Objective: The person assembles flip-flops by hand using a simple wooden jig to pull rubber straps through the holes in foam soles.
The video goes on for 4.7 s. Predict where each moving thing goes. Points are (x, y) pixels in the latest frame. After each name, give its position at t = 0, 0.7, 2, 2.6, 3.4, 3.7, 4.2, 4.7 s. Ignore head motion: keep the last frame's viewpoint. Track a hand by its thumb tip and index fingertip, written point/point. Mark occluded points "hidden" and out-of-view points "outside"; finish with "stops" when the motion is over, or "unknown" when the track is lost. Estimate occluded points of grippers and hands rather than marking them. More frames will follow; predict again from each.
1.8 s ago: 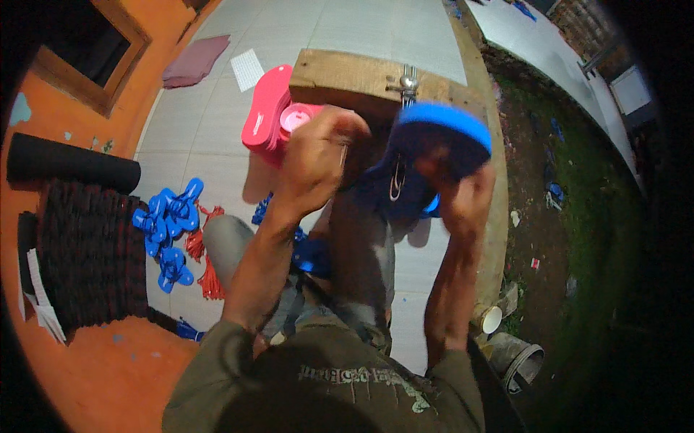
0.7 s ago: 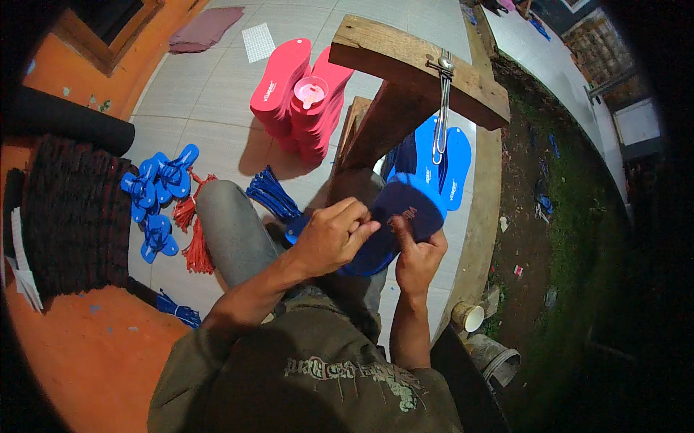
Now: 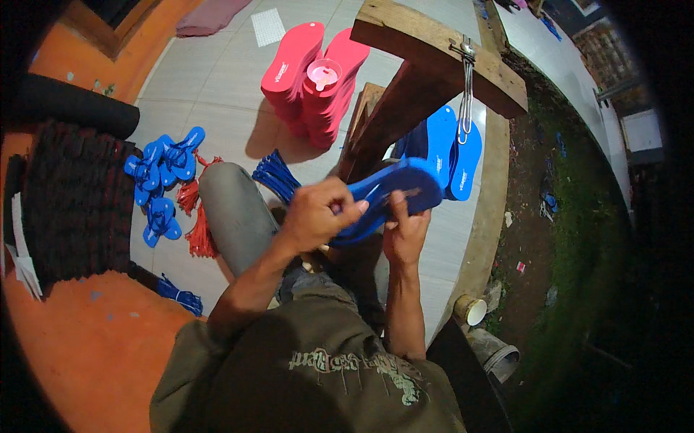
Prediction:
blue flip-flop: (385, 197) (211, 167) (317, 215) (336, 216) (157, 178) (176, 159) stops
blue flip-flop: (331, 218) (341, 223) (356, 242) (358, 260) (152, 149) (162, 176) stops
blue foam sole: hidden hidden hidden hidden hidden (456, 141) (390, 199) (440, 139)
left hand: (363, 208)/(348, 204) (146, 169)/(148, 162) (289, 169)/(290, 173) (323, 162)/(320, 169) (122, 200)/(129, 187) (148, 203)/(147, 196) (381, 194)/(377, 176) (424, 198)/(444, 186)
right hand: (402, 190)/(403, 184) (305, 214)/(307, 191) (377, 225)/(388, 210) (369, 260)/(380, 246) (426, 159)/(453, 155) (442, 165)/(470, 164) (401, 218)/(419, 188) (446, 198)/(465, 181)

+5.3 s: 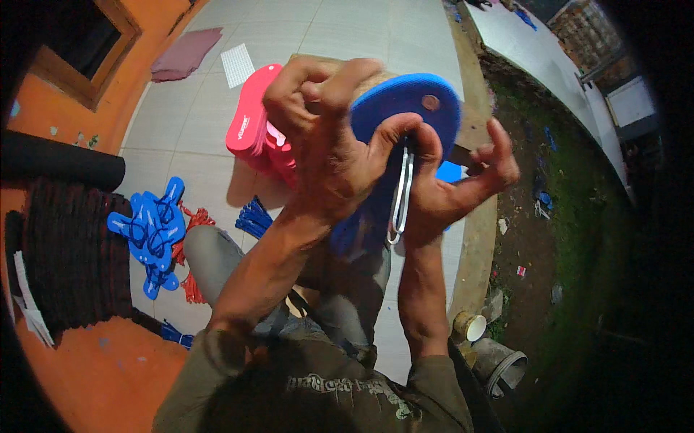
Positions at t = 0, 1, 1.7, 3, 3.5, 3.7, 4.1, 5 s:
blue foam sole: (396, 146) (369, 114) stops
blue foam sole: hidden (361, 280) (389, 267) (398, 159) stops
blue rubber strap: hidden hidden hidden hidden (281, 218) (288, 215) (271, 214) (240, 215)
bundle of blue straps: (254, 218) (254, 218) (254, 218) (257, 222) (263, 243) (264, 243) (262, 242) (251, 244)
left hand: (413, 124)/(368, 68) (364, 274)/(361, 253) (356, 279)/(373, 266) (282, 231)/(280, 230) (277, 207)/(279, 203) (281, 198)/(281, 197) (270, 208)/(271, 203) (216, 182)/(226, 192)
right hand: (418, 128)/(491, 121) (371, 305)/(411, 272) (412, 297)/(403, 275) (384, 226)/(416, 212) (460, 269)/(462, 263) (451, 278)/(453, 272) (339, 250)/(343, 236) (262, 243)/(266, 227)

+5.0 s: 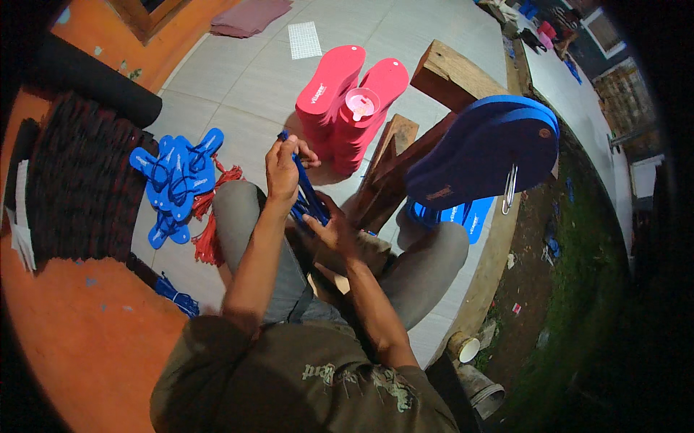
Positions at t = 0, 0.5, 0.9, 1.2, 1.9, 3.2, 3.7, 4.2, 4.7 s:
blue rubber strap: (301, 175) (267, 145) (297, 177) (349, 193) (398, 272) (391, 257) (384, 271) (380, 273) (386, 262)
blue rubber strap: (301, 175) (267, 144) (297, 174) (344, 185) (284, 309) hidden (309, 305) stops
bundle of blue straps: (307, 208) (292, 199) (304, 200) stops
left hand: (287, 135)/(293, 149) (224, 103)/(240, 113) (287, 140)/(301, 152) (346, 175)/(351, 187) (335, 281)/(327, 279) (371, 267)/(368, 258) (377, 274)/(380, 277) (378, 271)/(381, 275) (376, 284)/(358, 283)
right hand: (309, 212)/(314, 198) (308, 207)/(309, 207) (336, 209)/(347, 191) (347, 215)/(348, 206) (405, 276)/(395, 274) (404, 248)/(398, 248) (412, 246)/(395, 243) (411, 241)/(393, 239) (413, 246)/(411, 226)

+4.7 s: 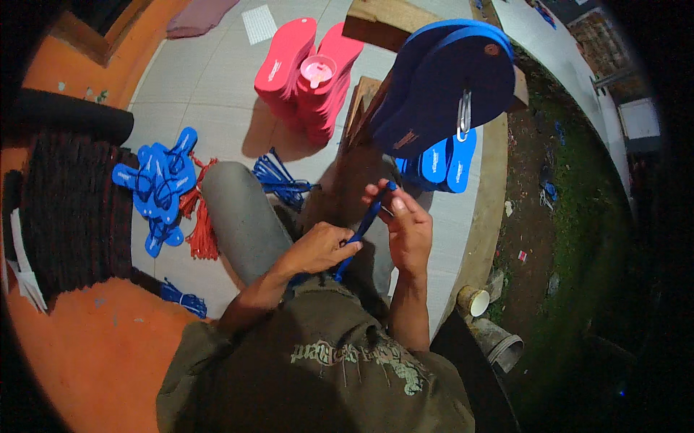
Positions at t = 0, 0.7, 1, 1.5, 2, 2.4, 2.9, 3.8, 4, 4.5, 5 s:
blue foam sole: (448, 92) (448, 92) (448, 92) (448, 92) (438, 93) (451, 112) (465, 149) (369, 187) (373, 167) (226, 176) (226, 175)
blue rubber strap: (367, 222) (438, 175) (443, 213) (465, 169) (298, 244) stops
left hand: (361, 246)/(343, 248) (354, 213)/(343, 182) (348, 205)/(339, 178) (347, 210)/(337, 186) (350, 174)/(347, 160) (472, 74)/(451, 66) (473, 137)/(455, 117) (314, 201)/(303, 172) (372, 183)/(361, 134) (193, 169)/(197, 156) (192, 172)/(193, 158)
right hand: (387, 200)/(383, 180) (458, 159)/(453, 156) (460, 152)/(448, 161) (464, 146)/(471, 136) (468, 90)/(479, 77) (483, 98)/(482, 87) (482, 153)/(481, 142) (426, 197)/(449, 171) (368, 195)/(378, 161) (307, 90)/(323, 86) (304, 106)/(319, 96)

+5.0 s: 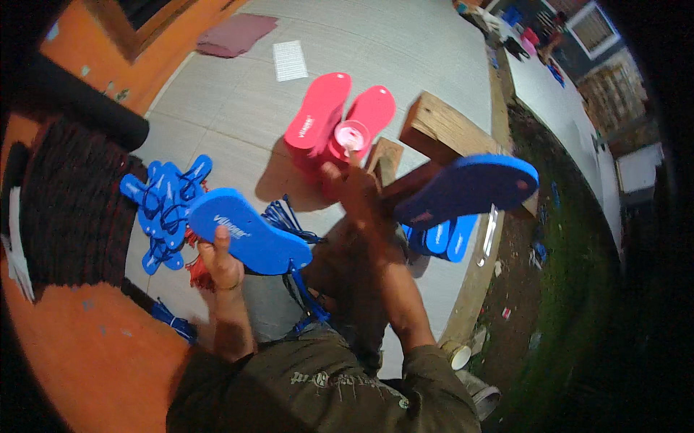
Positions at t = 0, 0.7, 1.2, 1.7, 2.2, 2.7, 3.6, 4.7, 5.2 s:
blue foam sole: (249, 233) (264, 243) (363, 251) (446, 290) (476, 177) (461, 188) (461, 188) (475, 185) (465, 194)
blue rubber strap: (306, 294) (306, 294) (306, 294) (306, 294) (306, 294) (367, 261) (393, 232) (450, 242) (456, 237)
left hand: (218, 228)/(218, 210) (241, 235)/(240, 216) (356, 254)/(350, 230) (437, 305)/(455, 293) (466, 193)/(439, 152) (387, 257)/(383, 245) (363, 204)/(364, 203) (507, 199)/(489, 167) (509, 189)/(488, 163)
right hand: (332, 174)/(345, 164) (440, 294)/(465, 250) (474, 289)/(469, 285) (462, 301)/(464, 279) (476, 214)/(478, 227) (366, 274)/(366, 263) (474, 280)/(465, 274) (467, 262)/(433, 253) (473, 236)/(450, 254)

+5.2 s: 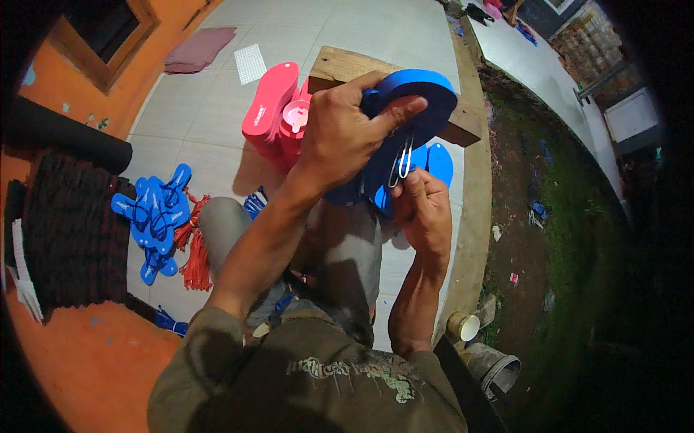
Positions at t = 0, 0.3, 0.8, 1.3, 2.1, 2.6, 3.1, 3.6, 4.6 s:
blue foam sole: (396, 130) (391, 150) (351, 355) (394, 242) (425, 141) (420, 138) (427, 133) (427, 134) (379, 254)
blue rubber strap: (403, 179) (415, 187) (363, 210) (322, 227) (359, 154) (324, 184) (400, 171) (403, 186) (364, 288)
left hand: (421, 102)/(403, 90) (399, 107)/(394, 103) (358, 168)/(351, 142) (363, 233)/(365, 209) (359, 158)/(344, 145) (284, 193)/(287, 175) (395, 188)/(390, 178) (394, 149)/(375, 178) (365, 257)/(362, 233)
right hand: (412, 169)/(394, 194) (432, 153)/(416, 159) (394, 211)/(401, 183) (383, 238)/(395, 215) (421, 142)/(447, 127) (424, 139)/(449, 122) (425, 136)/(447, 120) (421, 138)/(439, 117) (375, 259)/(386, 240)

